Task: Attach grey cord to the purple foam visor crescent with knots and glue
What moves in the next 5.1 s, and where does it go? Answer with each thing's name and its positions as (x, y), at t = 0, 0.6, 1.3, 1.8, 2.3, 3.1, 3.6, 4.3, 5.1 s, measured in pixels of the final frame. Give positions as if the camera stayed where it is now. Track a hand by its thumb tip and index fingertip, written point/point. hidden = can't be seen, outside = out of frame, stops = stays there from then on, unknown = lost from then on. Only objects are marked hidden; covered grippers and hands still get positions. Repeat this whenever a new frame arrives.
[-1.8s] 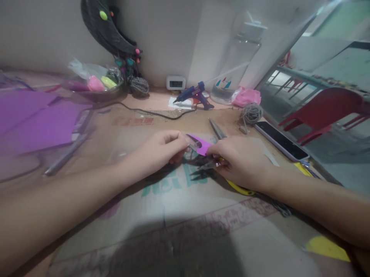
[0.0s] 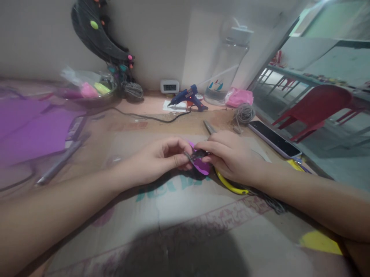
small metal thread snips: (199, 155) (199, 158) (198, 158) (199, 158) (199, 158) (208, 161) (208, 165) stops
left hand: (191, 159)/(190, 158) (193, 160)/(190, 157) (195, 161)/(191, 160) (195, 159)/(192, 160) (193, 160)/(190, 160) (194, 154)/(191, 154) (190, 150)/(183, 165) (186, 145)/(184, 158) (184, 141)/(181, 152)
right hand: (202, 157)/(196, 149) (203, 160)/(195, 153) (202, 161)/(197, 156) (202, 161)/(196, 155) (202, 159)/(196, 155) (201, 162)/(196, 158) (205, 162)/(200, 163) (203, 161)/(203, 163) (203, 160)/(203, 162)

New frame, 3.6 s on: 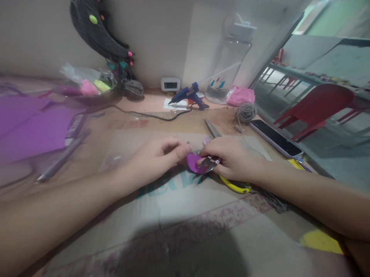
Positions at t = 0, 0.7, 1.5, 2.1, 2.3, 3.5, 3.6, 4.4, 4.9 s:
purple foam crescent with grey cord: (195, 162) (196, 160) (196, 161) (197, 162) (203, 168) stops
small metal thread snips: (209, 163) (211, 162) (211, 162) (211, 160) (202, 151) stops
left hand: (191, 148)/(184, 163) (187, 143)/(185, 156) (186, 140)/(182, 150) (190, 147)/(189, 155) (191, 149)/(190, 157) (190, 150)/(186, 158) stops
right hand: (206, 160)/(201, 162) (204, 159)/(203, 161) (204, 158)/(204, 161) (203, 163)/(203, 158) (206, 154)/(197, 146) (202, 154)/(198, 148) (202, 155)/(198, 148) (201, 155)/(197, 149) (203, 153)/(198, 149)

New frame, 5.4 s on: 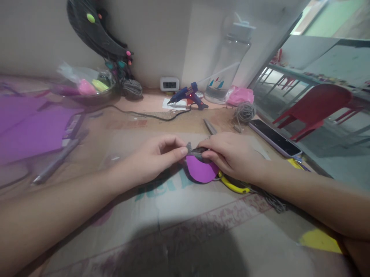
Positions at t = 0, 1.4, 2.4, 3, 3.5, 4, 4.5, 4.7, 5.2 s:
small metal thread snips: (198, 152) (211, 164) (199, 159) stops
left hand: (190, 150)/(187, 157) (193, 150)/(192, 156) (193, 154)/(191, 158) (194, 153)/(190, 159) (193, 154)/(190, 161) (194, 154)/(190, 161) (190, 154)/(194, 156) (191, 153)/(191, 159) (193, 155)/(191, 160)
right hand: (201, 155)/(197, 149) (201, 164)/(205, 162) (201, 165)/(195, 156) (202, 164)/(196, 155) (199, 165)/(195, 156) (198, 164)/(196, 157) (202, 161)/(197, 154) (203, 160)/(195, 153) (200, 166)/(196, 157)

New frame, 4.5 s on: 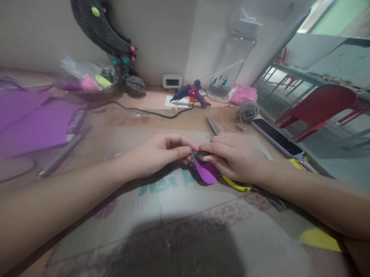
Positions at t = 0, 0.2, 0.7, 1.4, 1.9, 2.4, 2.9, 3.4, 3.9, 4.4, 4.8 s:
purple foam crescent with grey cord: (206, 171) (208, 171) (206, 170) (206, 166) (203, 159) (202, 153) (203, 162) (205, 165) (203, 165) (203, 161) (201, 155)
small metal thread snips: (202, 155) (202, 155) (201, 157) (203, 155) (201, 153) (202, 153) (202, 155) (201, 155) (202, 155) (200, 155) (211, 157)
left hand: (194, 151)/(197, 153) (195, 150)/(194, 156) (196, 152)/(193, 157) (195, 150)/(192, 156) (196, 149)/(191, 156) (194, 147)/(190, 154) (195, 148)/(190, 155) (195, 149)/(190, 156) (196, 149)/(191, 157) (196, 149)/(190, 158) (193, 147)/(192, 152)

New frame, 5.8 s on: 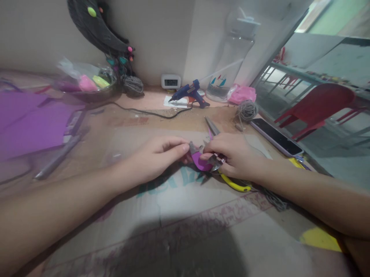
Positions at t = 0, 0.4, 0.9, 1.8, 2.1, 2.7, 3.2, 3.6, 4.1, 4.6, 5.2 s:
purple foam crescent with grey cord: (199, 161) (202, 166) (201, 168) (205, 168) (204, 166) (205, 168) (204, 168) (196, 156) stops
small metal thread snips: (214, 162) (214, 163) (212, 165) (202, 147) (201, 147) (201, 148) (202, 146) (202, 147) stops
left hand: (192, 148)/(198, 156) (194, 152)/(199, 154) (193, 152)/(198, 155) (198, 159)/(201, 165) (196, 157)/(201, 163) (195, 158)/(196, 168) (196, 158)/(196, 165) (198, 156)/(193, 164) (195, 156)/(193, 165) (194, 158)/(195, 166) (193, 153)/(194, 162)
right hand: (203, 157)/(206, 159) (203, 160)/(206, 163) (204, 161)/(203, 163) (203, 154)/(200, 146) (203, 153)/(199, 146) (202, 153)/(200, 147) (203, 150)/(200, 146) (205, 153)/(199, 146) (204, 155)/(197, 148) (202, 154)/(198, 149) (206, 155)/(200, 150)

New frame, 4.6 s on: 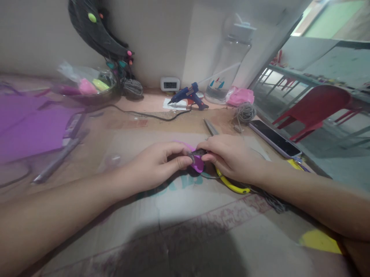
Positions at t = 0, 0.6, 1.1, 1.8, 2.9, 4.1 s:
purple foam crescent with grey cord: (197, 161) (197, 159) (197, 160) (197, 162) (202, 164) (187, 130)
small metal thread snips: (201, 152) (203, 151) (201, 153) (207, 154) (198, 140) (215, 125)
left hand: (193, 160)/(194, 168) (192, 156)/(193, 165) (190, 156)/(191, 166) (194, 153)/(193, 156) (203, 184)/(200, 183) (179, 131)/(176, 130)
right hand: (201, 157)/(197, 152) (205, 157)/(198, 153) (203, 157)/(196, 152) (198, 163)/(193, 151) (197, 145)/(192, 134) (205, 238)/(178, 179)

